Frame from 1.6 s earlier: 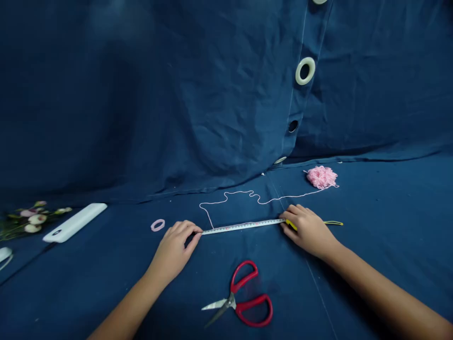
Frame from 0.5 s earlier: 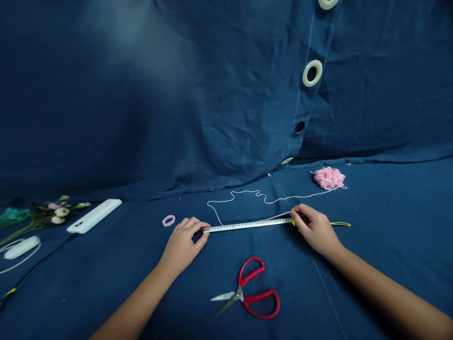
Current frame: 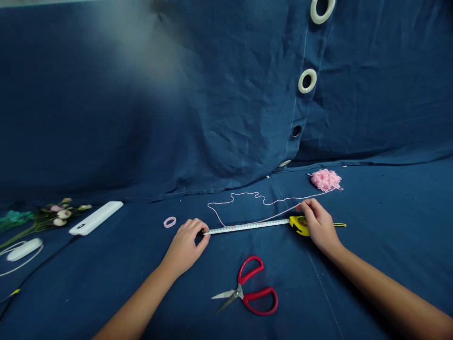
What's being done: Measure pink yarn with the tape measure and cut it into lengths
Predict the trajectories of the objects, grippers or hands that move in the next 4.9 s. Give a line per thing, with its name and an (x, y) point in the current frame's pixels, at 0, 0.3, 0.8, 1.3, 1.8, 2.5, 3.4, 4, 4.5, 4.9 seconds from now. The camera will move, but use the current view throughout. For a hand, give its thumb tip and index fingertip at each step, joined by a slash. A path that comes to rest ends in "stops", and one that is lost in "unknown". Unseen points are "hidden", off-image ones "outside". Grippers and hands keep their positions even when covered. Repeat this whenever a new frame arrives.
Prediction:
short cut piece of pink yarn: (258, 222) (258, 223) (256, 224) (250, 231) (251, 235) (250, 220) (248, 221) stops
left hand: (208, 233)/(208, 235) (213, 242)/(216, 241) (219, 242)/(230, 231) (208, 233)/(211, 232) (217, 259)/(221, 249) (203, 228)/(206, 231) stops
right hand: (302, 205)/(299, 210) (301, 207)/(299, 211) (296, 209)/(295, 215) (293, 212)/(293, 219) stops

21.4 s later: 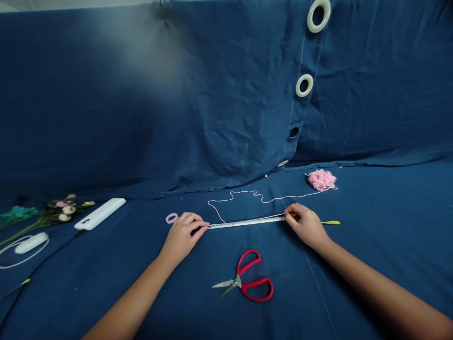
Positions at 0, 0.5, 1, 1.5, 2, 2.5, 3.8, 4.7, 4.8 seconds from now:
yellow tape measure: (275, 219) (275, 218) (275, 218) (275, 218) (275, 218) (274, 219) (275, 219) (291, 207) (299, 205)
short cut piece of pink yarn: (247, 220) (248, 219) (248, 219) (247, 221) (247, 221) (247, 222) (248, 230) stops
left hand: (207, 226)/(210, 226) (206, 225)/(210, 224) (206, 225)/(210, 225) (206, 226)/(210, 225) (207, 225)/(210, 225) (206, 226)/(210, 226) (209, 229)/(210, 226) (223, 243)/(231, 224) (223, 243)/(230, 224)
right hand: (288, 214)/(286, 217) (289, 215)/(286, 216) (289, 216)/(286, 217) (289, 215)/(285, 217) (291, 214)/(284, 218) (285, 217)/(284, 219) (289, 216)/(288, 216) (303, 207)/(303, 204) (311, 205)/(311, 202)

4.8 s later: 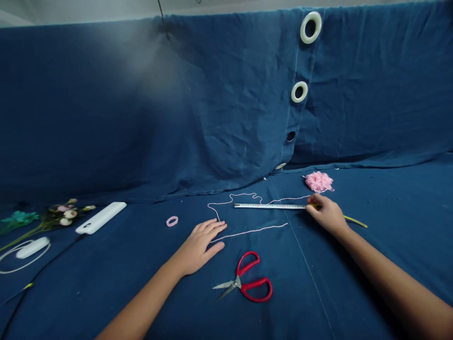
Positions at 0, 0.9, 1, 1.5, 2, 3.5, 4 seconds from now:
yellow tape measure: (297, 207) (327, 197) (327, 198) (337, 202) stops
long pink yarn strand with bundle: (256, 195) (255, 195) (256, 195) (255, 195) (257, 194) (265, 207) (252, 217)
left hand: (223, 244)/(230, 227) (212, 231)/(213, 233) (211, 230)/(209, 234) (199, 228)/(200, 231) (200, 225)/(200, 231) unknown
right hand: (308, 206)/(309, 204) (338, 201)/(338, 204) (335, 198)/(336, 197) (271, 205)/(268, 202) (299, 197)/(297, 199) (314, 196)/(314, 198) (281, 212)/(276, 207)

